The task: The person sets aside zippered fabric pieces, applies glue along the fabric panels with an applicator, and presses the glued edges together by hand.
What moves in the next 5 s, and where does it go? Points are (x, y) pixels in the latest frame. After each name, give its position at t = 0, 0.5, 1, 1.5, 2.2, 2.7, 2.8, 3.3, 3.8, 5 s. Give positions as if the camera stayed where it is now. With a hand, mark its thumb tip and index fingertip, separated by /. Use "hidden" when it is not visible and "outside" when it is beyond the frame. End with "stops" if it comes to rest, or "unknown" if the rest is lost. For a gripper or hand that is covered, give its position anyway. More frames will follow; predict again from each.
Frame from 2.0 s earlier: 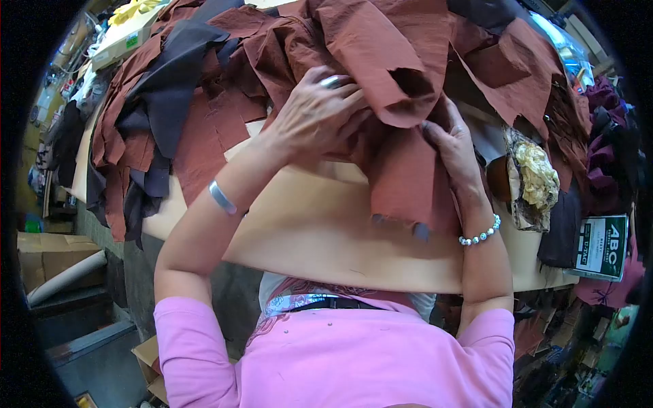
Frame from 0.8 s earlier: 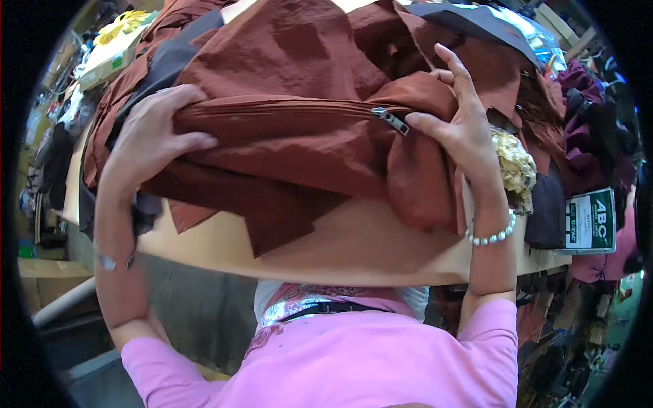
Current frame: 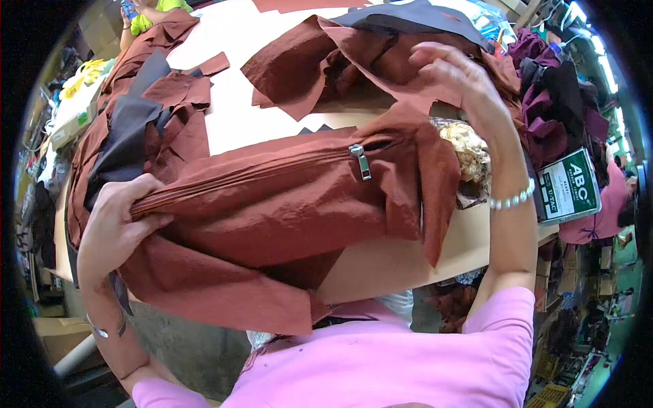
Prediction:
rust fabric piece with zipper: (286, 204) (277, 192) (270, 180) (268, 171) (282, 154) outside (489, 1) (421, 33) (376, 37) (376, 37)
rust fabric piece with dark pocket lining: (133, 128) (133, 128) (133, 128) (133, 128) (133, 128) (133, 128) (133, 128) (133, 128) (133, 128) (144, 161)
rust fabric piece with dark lining: (377, 56) (361, 53) (351, 51) (335, 57) (371, 39) (371, 39) (371, 39) (371, 39) (371, 39) hidden
left hand: (163, 220)/(156, 200) (183, 224)/(174, 201) (197, 220)/(192, 195) (198, 214)/(194, 190) (142, 209)/(129, 174) unknown
right hand: (431, 70)/(422, 54) (412, 45)/(423, 39) (435, 9)/(425, 4) (340, 2)/(342, 0) (384, 143)/(362, 129) unknown

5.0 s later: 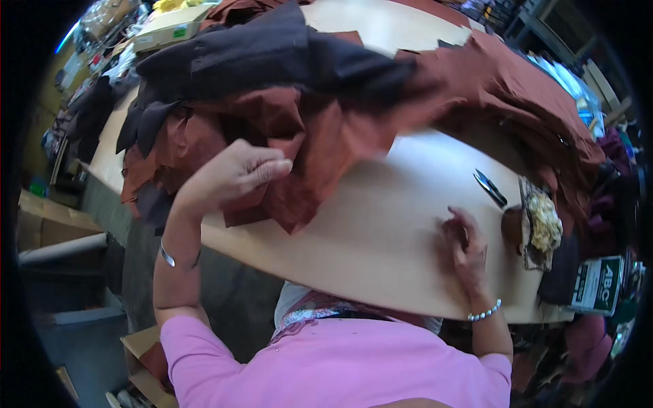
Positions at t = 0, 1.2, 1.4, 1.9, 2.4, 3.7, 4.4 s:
rust fabric piece with dark pocket lining: (286, 102) (340, 108) (330, 116) (346, 142) (325, 155) (360, 150) (367, 161)
left hand: (278, 158)/(265, 166) (363, 138)/(371, 93) (386, 152)/(413, 125) (399, 203)/(410, 192) (356, 233)/(381, 222) (396, 260)/(397, 237) (402, 260)/(422, 244)
right hand: (449, 233)/(451, 215) (502, 173)/(510, 156) (508, 181)/(515, 165) (407, 165)/(397, 146) (404, 163)/(396, 138) (438, 179)/(447, 148) (449, 229)/(457, 201)

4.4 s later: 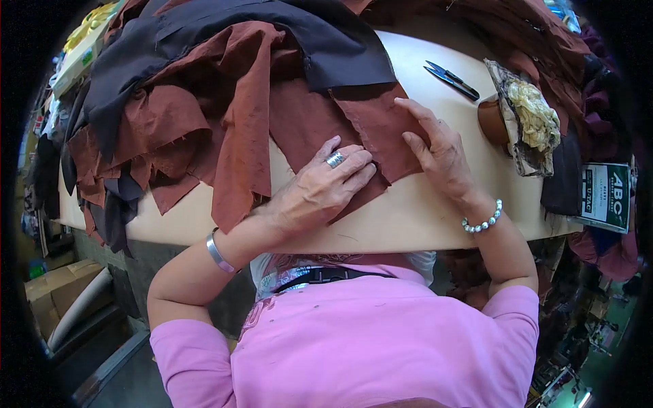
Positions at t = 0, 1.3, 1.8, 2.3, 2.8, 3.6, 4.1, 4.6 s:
left hand: (349, 190)/(370, 165) (338, 172)/(364, 147) (341, 174)/(370, 147) (337, 161)/(362, 133) (340, 170)/(373, 149) (323, 142)/(356, 115) (358, 186)/(385, 162) (316, 126)/(344, 103)
right hand: (404, 137)/(402, 98) (408, 116)/(402, 77) (399, 106)/(390, 67) (398, 107)/(388, 71) (397, 105)/(387, 73) (391, 87)/(379, 47) (394, 88)/(377, 52) (388, 72)/(369, 28)

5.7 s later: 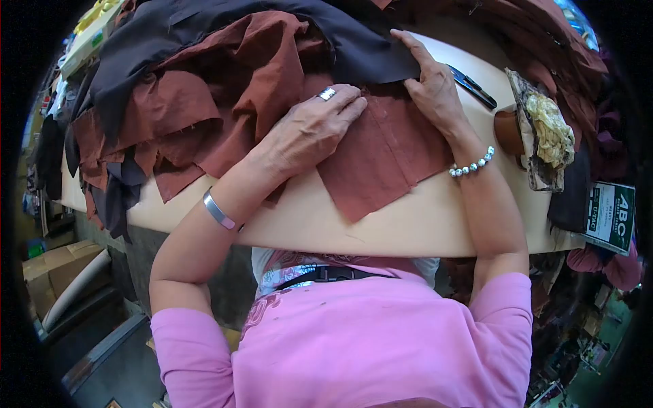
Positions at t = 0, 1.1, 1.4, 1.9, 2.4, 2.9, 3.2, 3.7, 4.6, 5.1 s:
rust fabric piece with dark pocket lining: (284, 84) (289, 78) (294, 79) (302, 77) (306, 82) (304, 83) (304, 85) (305, 82) (303, 84) (288, 70)
left hand: (339, 124)/(366, 102) (343, 62)/(337, 52) (334, 43)/(333, 27) (332, 32)/(330, 24) (325, 28)/(329, 24) (331, 33)/(334, 23) (333, 39)/(327, 27) (328, 17)/outside (318, 31)/(325, 21) (325, 83)/(337, 70)
right hand: (412, 78)/(396, 30) (387, 125)/(371, 102) (384, 126)/(363, 106) (378, 115)/(356, 92) (367, 107)/(345, 88) (368, 107)/(346, 87) (367, 110)/(342, 89) (366, 107)/(345, 88) (367, 108)/(352, 93) (384, 63)/(375, 49)

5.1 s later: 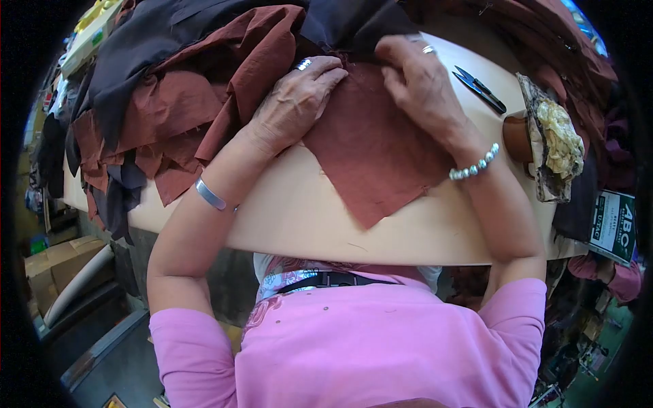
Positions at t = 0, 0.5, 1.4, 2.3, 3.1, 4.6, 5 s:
rust fabric piece with dark pocket lining: (291, 71) (285, 73) (285, 73) (298, 82) (301, 83) (319, 79) (308, 83)
left hand: (330, 85)/(342, 71) (322, 90)/(348, 71) (314, 99)/(356, 74) (321, 36)/(323, 19) (337, 48)/(317, 24) (339, 50)/(338, 43) (341, 41)/(341, 31)
right hand: (392, 65)/(383, 50) (385, 42)/(390, 5) (380, 97)/(369, 80) (359, 95)/(344, 73) (407, 162)/(381, 136) (527, 167)/(545, 140) (535, 168)/(550, 159)

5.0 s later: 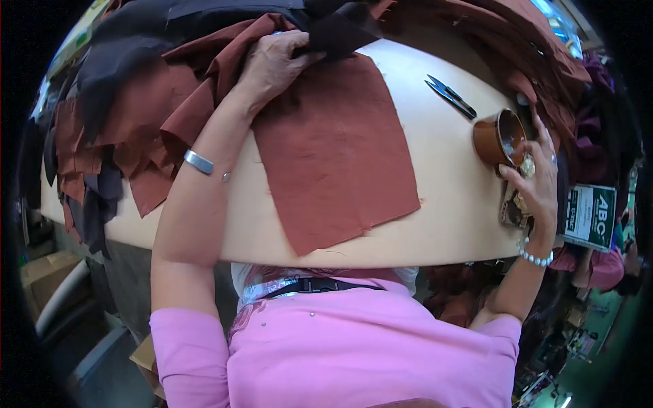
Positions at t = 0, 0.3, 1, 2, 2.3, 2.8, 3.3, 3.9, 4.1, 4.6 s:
rust fabric piece with dark pocket lining: (286, 92) (280, 99) (280, 109) (283, 101) (281, 103) (280, 105) (286, 98) (275, 100) stops
right hand: (505, 168)/(520, 159) (431, 138)/(428, 116) (348, 98)/(326, 83) (368, 162)/(348, 149) (371, 171)/(348, 155) (377, 241)/(365, 215) (507, 172)/(517, 143) (494, 158)/(501, 150) (385, 117)/(370, 103) (346, 94)/(318, 87)

